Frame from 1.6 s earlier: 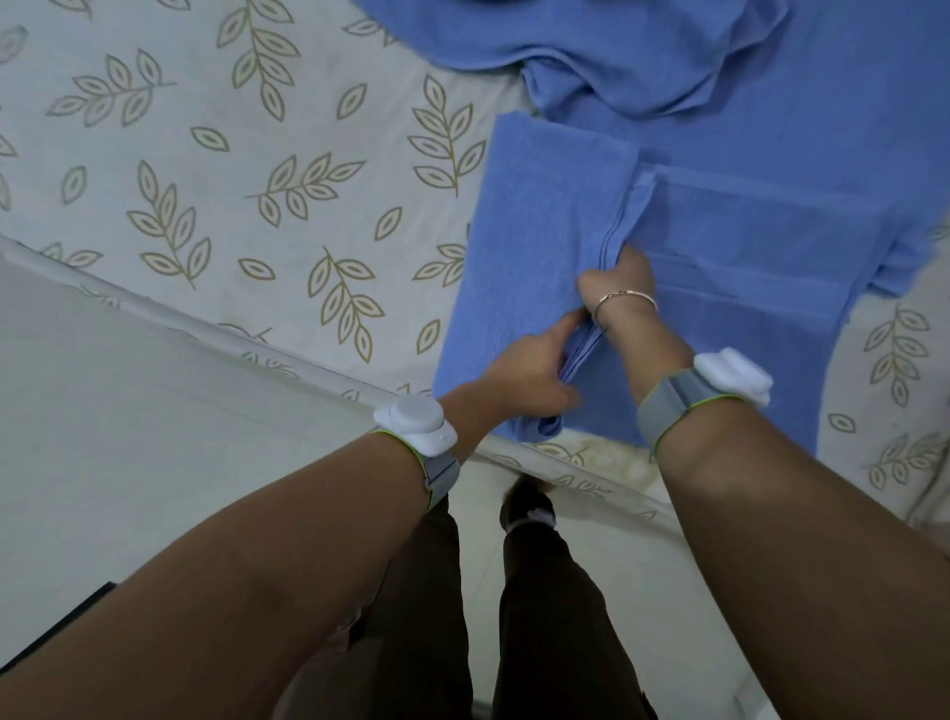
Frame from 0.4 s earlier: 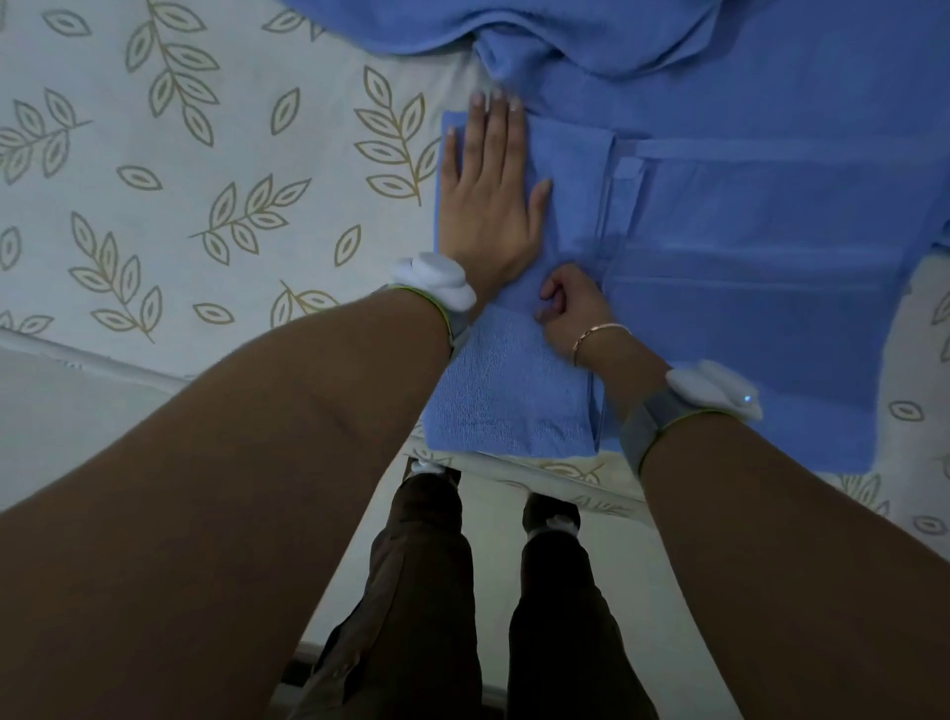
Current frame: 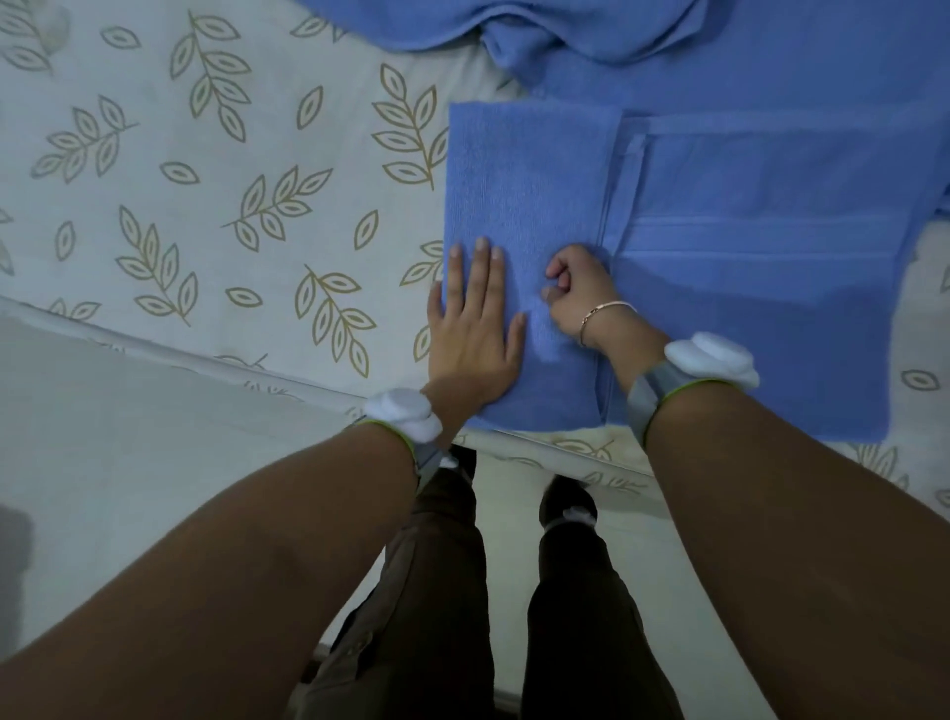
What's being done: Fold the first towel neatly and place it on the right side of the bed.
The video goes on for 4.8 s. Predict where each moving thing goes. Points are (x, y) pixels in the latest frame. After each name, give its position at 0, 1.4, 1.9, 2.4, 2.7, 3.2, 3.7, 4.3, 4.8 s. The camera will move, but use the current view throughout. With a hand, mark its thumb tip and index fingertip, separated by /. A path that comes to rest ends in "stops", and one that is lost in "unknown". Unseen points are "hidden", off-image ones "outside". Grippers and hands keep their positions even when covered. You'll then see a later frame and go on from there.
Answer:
blue towel: (661, 270) (714, 406) (742, 355) (752, 312) (734, 283) (712, 271) (730, 290) (777, 354) outside
left hand: (520, 310)/(482, 248) (662, 253)/(621, 191) (739, 279)/(688, 223) (632, 310)/(638, 254) (652, 234)/(644, 162) (639, 217)/(636, 154) (596, 305)/(586, 242) (568, 285)/(544, 271) (837, 387)/(821, 342)
right hand: (549, 291)/(548, 276) (664, 280)/(649, 268) (723, 309)/(724, 279) (637, 336)/(665, 280) (611, 331)/(656, 274) (672, 193)/(718, 135) (645, 340)/(690, 295) (698, 326)/(711, 325) outside

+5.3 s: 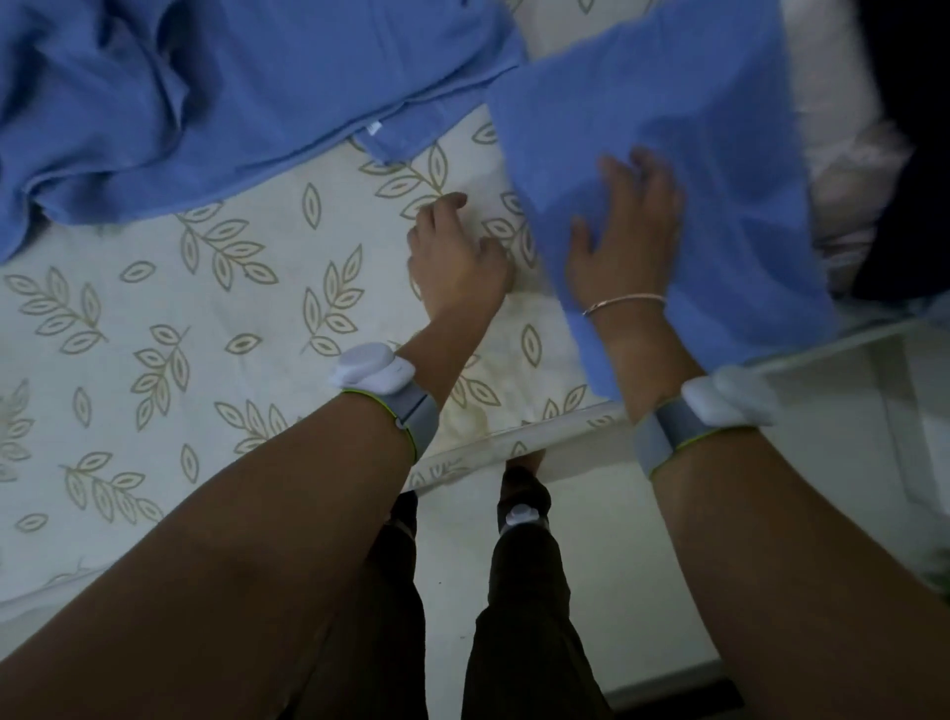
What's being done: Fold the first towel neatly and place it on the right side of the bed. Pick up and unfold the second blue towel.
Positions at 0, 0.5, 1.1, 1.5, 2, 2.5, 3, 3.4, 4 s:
blue towel: (668, 193) (582, 144) stops
blue towel with white tag: (327, 82) (327, 82) outside outside hidden hidden hidden hidden hidden
left hand: (486, 244)/(460, 200) (290, 263)/(200, 241) (283, 274)/(188, 238) (194, 225)/(124, 210) unknown
right hand: (580, 226)/(609, 165) (363, 229)/(354, 193) (253, 162)/(244, 148) outside unknown

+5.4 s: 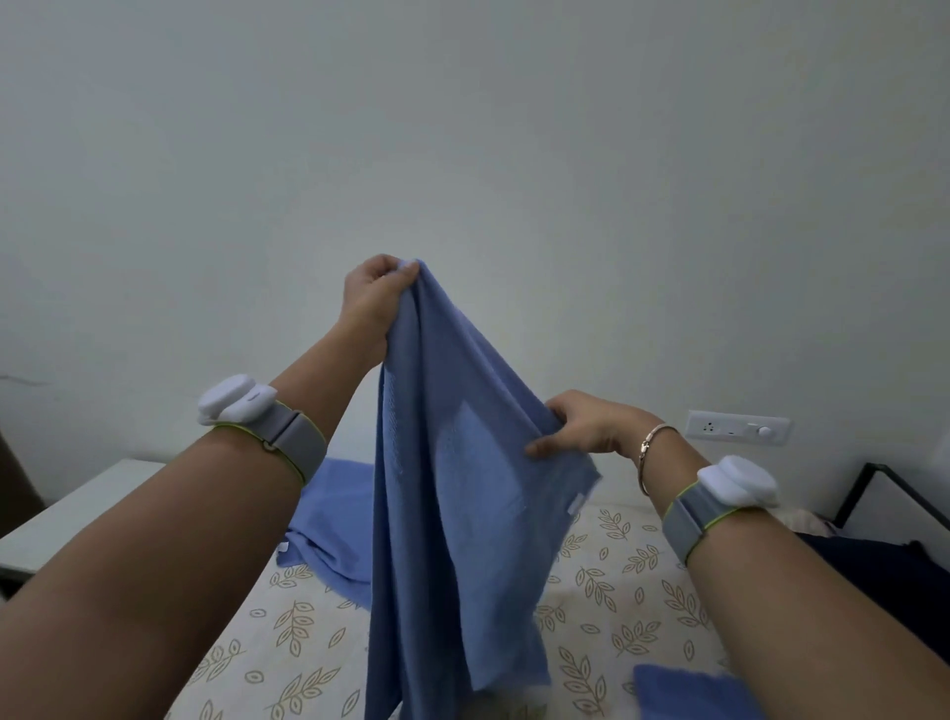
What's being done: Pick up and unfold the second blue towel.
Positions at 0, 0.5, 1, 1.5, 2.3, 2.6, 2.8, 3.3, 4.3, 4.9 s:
blue towel with white tag: (463, 505) (452, 490) (433, 506) (415, 568) (382, 557) (396, 557) (395, 559) (408, 554) (374, 577) (380, 541)
left hand: (422, 265)/(416, 279) (344, 255)/(345, 269) (406, 312)/(403, 318) (453, 423)/(448, 414) (320, 525)/(327, 526) (356, 507)/(360, 501) (392, 525)/(398, 510) (398, 512)/(398, 530) (363, 469)/(377, 453) (343, 509)/(337, 517)
right hand: (525, 454)/(531, 442) (568, 437)/(568, 443) (509, 376)/(514, 394) (456, 431)/(467, 401) (460, 406)/(454, 406) (453, 400)/(451, 402) (442, 399)/(441, 403) (463, 403)/(463, 404) (394, 445)/(403, 442) (415, 390)/(419, 394)

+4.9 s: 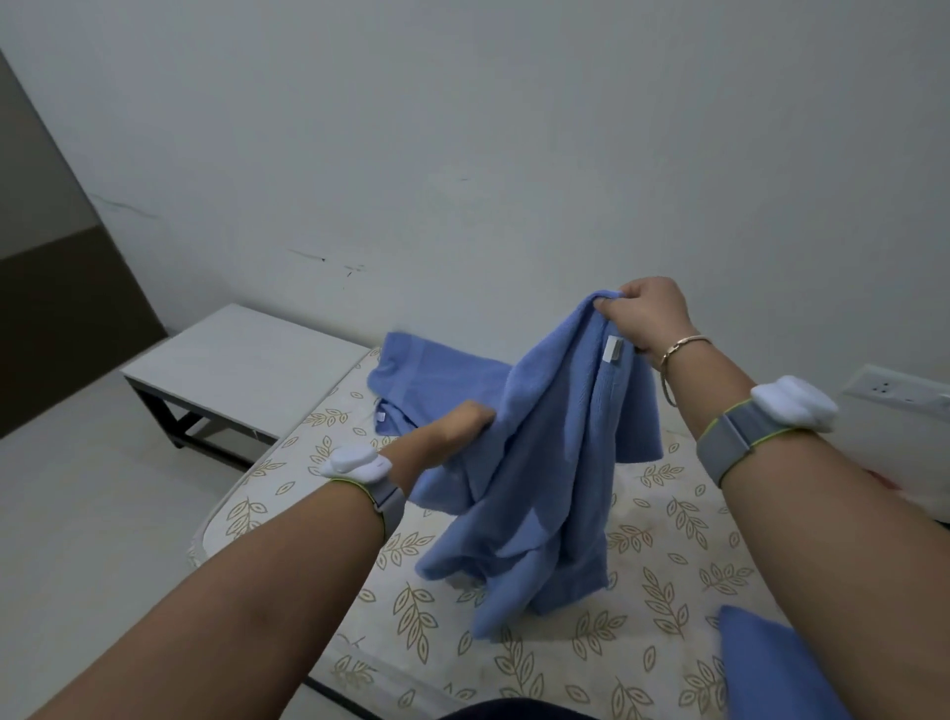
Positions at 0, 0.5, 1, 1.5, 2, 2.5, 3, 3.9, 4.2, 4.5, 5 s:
blue towel with white tag: (542, 468) (523, 513) (518, 494) (514, 481) (503, 476) (533, 472) (533, 470) (532, 475) (531, 478) (537, 479) (549, 479)
left hand: (497, 422)/(494, 431) (570, 381)/(579, 387) (480, 466)/(469, 451) (488, 349)/(493, 367) (533, 290)/(526, 286) (566, 333)/(567, 330) (555, 334)/(566, 317) (578, 332)/(563, 340) (573, 342)/(573, 326) (582, 344)/(572, 345) (603, 318)/(592, 321)
right hand: (604, 300)/(610, 306) (576, 400)/(569, 375) (604, 341)/(606, 347) (594, 338)/(599, 330) (610, 271)/(613, 260) (575, 325)/(581, 306) (578, 334)/(591, 311) (574, 343)/(585, 308) (570, 343)/(583, 307) (581, 346)/(605, 321) (599, 340)/(607, 344)

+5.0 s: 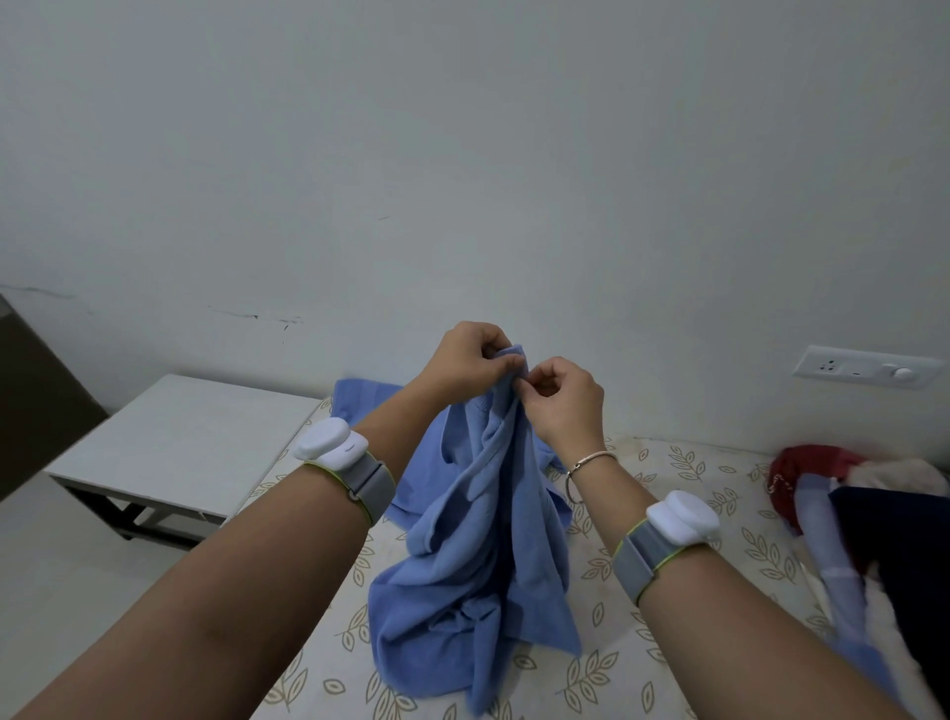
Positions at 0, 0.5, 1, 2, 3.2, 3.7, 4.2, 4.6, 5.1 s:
blue towel with white tag: (482, 549) (483, 528) (485, 478) (493, 511) (562, 527) (581, 591) (587, 593) (580, 586) (551, 486)
left hand: (518, 358)/(507, 363) (516, 312)/(504, 320) (472, 200)/(464, 216) (348, 225)/(346, 232) (368, 351)/(362, 384) (559, 451)/(570, 418) (570, 464)/(558, 469) (553, 420)/(538, 441) (536, 290)/(530, 312)
right hand: (517, 383)/(526, 385) (516, 402)/(524, 418) (531, 419)/(545, 419) (609, 496)/(654, 512) (676, 432)/(676, 431) (594, 444)/(597, 440) (607, 440)/(608, 437) (613, 448)/(615, 441) (596, 443)/(638, 446)

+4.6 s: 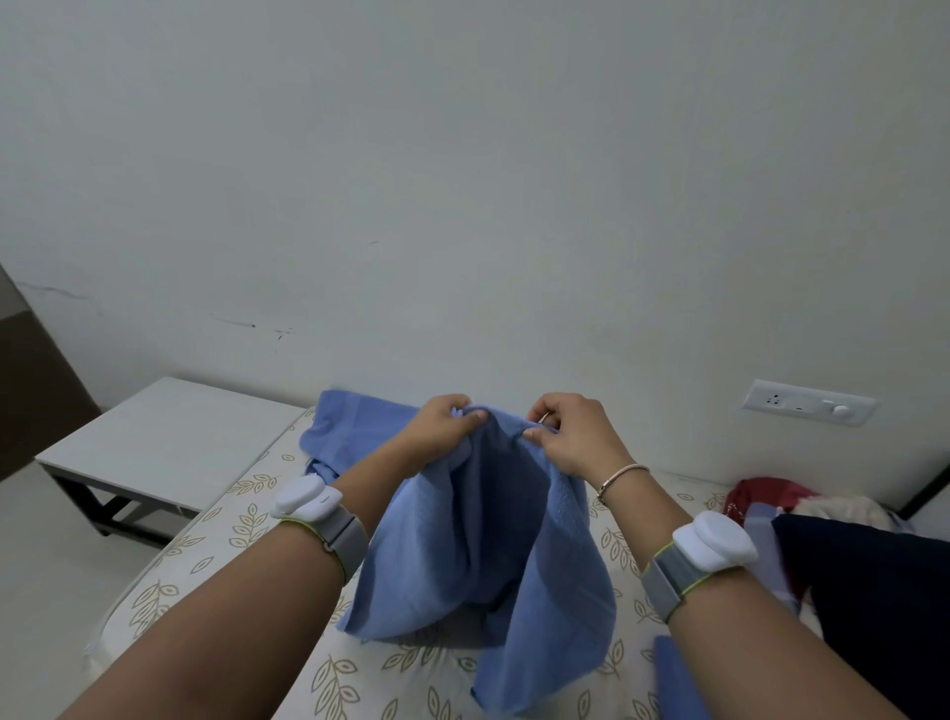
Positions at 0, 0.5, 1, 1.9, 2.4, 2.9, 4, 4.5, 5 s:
blue towel with white tag: (490, 549) (467, 457) (453, 435) (417, 432) (426, 435) (506, 514) (470, 363) (449, 582) (459, 664)
left hand: (482, 410)/(467, 425) (468, 296)/(464, 315) (422, 264)/(416, 287) (358, 272)/(359, 289) (367, 273)/(363, 293) (373, 345)/(381, 346) (235, 247)/(239, 259) (273, 631)/(256, 638) (334, 613)/(336, 609)
right hand: (528, 433)/(529, 427) (503, 421)/(538, 426) (510, 444)/(552, 450) (547, 445)/(562, 448) (523, 413)/(548, 433) (581, 370)/(589, 393) (694, 297)/(691, 283) (646, 621)/(654, 629) (588, 601)/(587, 602)

